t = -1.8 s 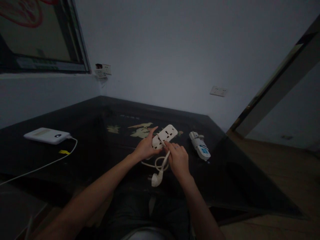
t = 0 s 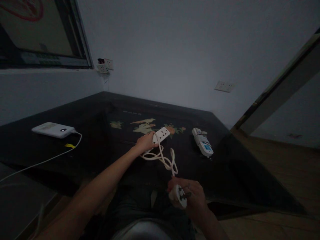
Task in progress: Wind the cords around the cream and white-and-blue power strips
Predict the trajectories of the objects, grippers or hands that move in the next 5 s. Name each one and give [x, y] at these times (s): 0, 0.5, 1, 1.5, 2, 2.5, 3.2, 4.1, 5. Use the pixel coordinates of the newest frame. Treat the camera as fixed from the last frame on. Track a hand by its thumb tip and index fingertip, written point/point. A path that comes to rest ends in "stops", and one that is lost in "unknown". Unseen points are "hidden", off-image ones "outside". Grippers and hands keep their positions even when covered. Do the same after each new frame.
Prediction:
cream power strip with cord: [161, 135] [160, 136] [162, 139] [164, 142] [163, 143] [164, 146] [161, 148] [140, 132] [135, 126]
right hand: [173, 189]/[166, 193] [192, 154]/[189, 153] [178, 128]/[177, 125] [157, 116]/[156, 116] [161, 118]/[162, 119] unknown

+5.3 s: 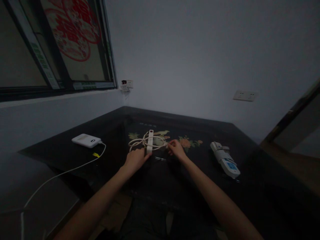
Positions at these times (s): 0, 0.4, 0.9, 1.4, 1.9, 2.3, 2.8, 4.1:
left hand: [151, 153]/[145, 154] [154, 151]/[146, 153] [141, 150]/[139, 147] [143, 152]/[142, 147] [143, 150]/[142, 145] [142, 151]/[141, 146] [136, 149]/[138, 144] [184, 152]/[185, 153]
right hand: [167, 145]/[167, 143] [166, 148]/[165, 144] [164, 147]/[165, 144] [157, 144]/[158, 142] [160, 148]/[158, 142] [159, 148]/[157, 143] [160, 140]/[157, 138] [221, 147]/[222, 143]

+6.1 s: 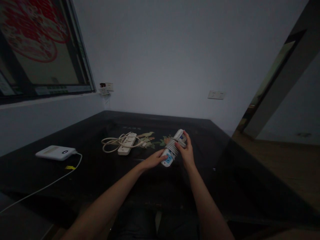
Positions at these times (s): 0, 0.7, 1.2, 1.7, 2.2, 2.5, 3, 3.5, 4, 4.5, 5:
white-and-blue power strip with cord: [173, 147] [172, 149] [169, 149] [169, 149] [167, 143] [164, 141] [169, 159] [166, 141] [161, 143] [170, 158] [168, 147]
left hand: [169, 156]/[171, 153] [169, 157]/[168, 155] [164, 154]/[161, 154] [161, 152]/[158, 153] [157, 143]/[160, 147] [156, 142]/[157, 145] [161, 155]/[158, 158] [156, 142]/[159, 145] [156, 143]/[155, 148] [161, 155]/[159, 159] [157, 146]/[158, 150]

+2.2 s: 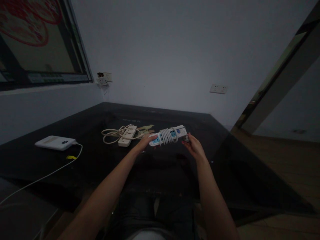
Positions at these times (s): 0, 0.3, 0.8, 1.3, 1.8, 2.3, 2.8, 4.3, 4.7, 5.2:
white-and-blue power strip with cord: [168, 136] [164, 133] [169, 151] [166, 134] [161, 136] [170, 150] [168, 139] [167, 142] [164, 132] [161, 135]
left hand: [158, 136]/[161, 140] [156, 134]/[158, 137] [161, 147]/[159, 150] [156, 134]/[160, 138] [156, 136]/[155, 140] [162, 147]/[160, 150] [158, 138]/[158, 142] [160, 141]/[157, 145] [154, 133]/[157, 135] [155, 134]/[156, 136]
right hand: [187, 135]/[185, 136] [182, 138]/[184, 136] [199, 132]/[201, 131] [182, 139]/[183, 140] [189, 134]/[187, 133] [196, 133]/[198, 133] [181, 140]/[182, 137] [204, 132]/[205, 136] [189, 134]/[191, 135] [177, 143]/[177, 144]

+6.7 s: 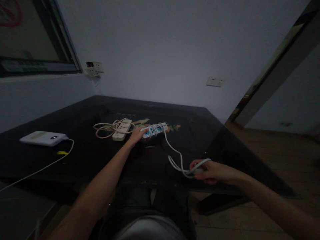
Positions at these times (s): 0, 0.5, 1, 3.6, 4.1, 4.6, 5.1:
white-and-blue power strip with cord: [155, 131] [156, 131] [158, 133] [172, 134] [160, 119] stops
left hand: [148, 129]/[147, 133] [151, 131]/[149, 135] [153, 132]/[150, 136] [159, 134]/[160, 137] [151, 124]/[153, 125] [151, 124]/[152, 124] [152, 127]/[151, 121]
right hand: [194, 178]/[192, 172] [214, 132]/[217, 128] [202, 107]/[207, 104] [160, 144]/[156, 136] [161, 142]/[160, 133] [165, 142]/[161, 134] [187, 130]/[181, 129]

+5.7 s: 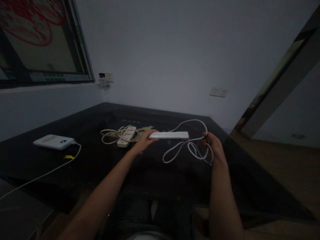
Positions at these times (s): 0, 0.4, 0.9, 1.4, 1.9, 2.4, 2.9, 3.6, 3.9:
white-and-blue power strip with cord: [169, 135] [166, 126] [167, 138] [169, 146] [169, 149] [170, 151] [171, 141] [171, 140] [173, 142]
left hand: [157, 139]/[158, 132] [154, 132]/[154, 128] [156, 135]/[156, 137] [160, 141]/[160, 142] [163, 148]/[162, 145] [169, 152]/[168, 147] [164, 142]/[163, 141] [162, 141]/[161, 139] [162, 144]/[161, 139]
right hand: [207, 133]/[203, 135] [202, 133]/[199, 135] [199, 133]/[196, 135] [192, 134]/[190, 135] [182, 137]/[181, 136] [182, 137]/[180, 137] [199, 134]/[194, 137] [198, 134]/[195, 142] [192, 136]/[188, 138]

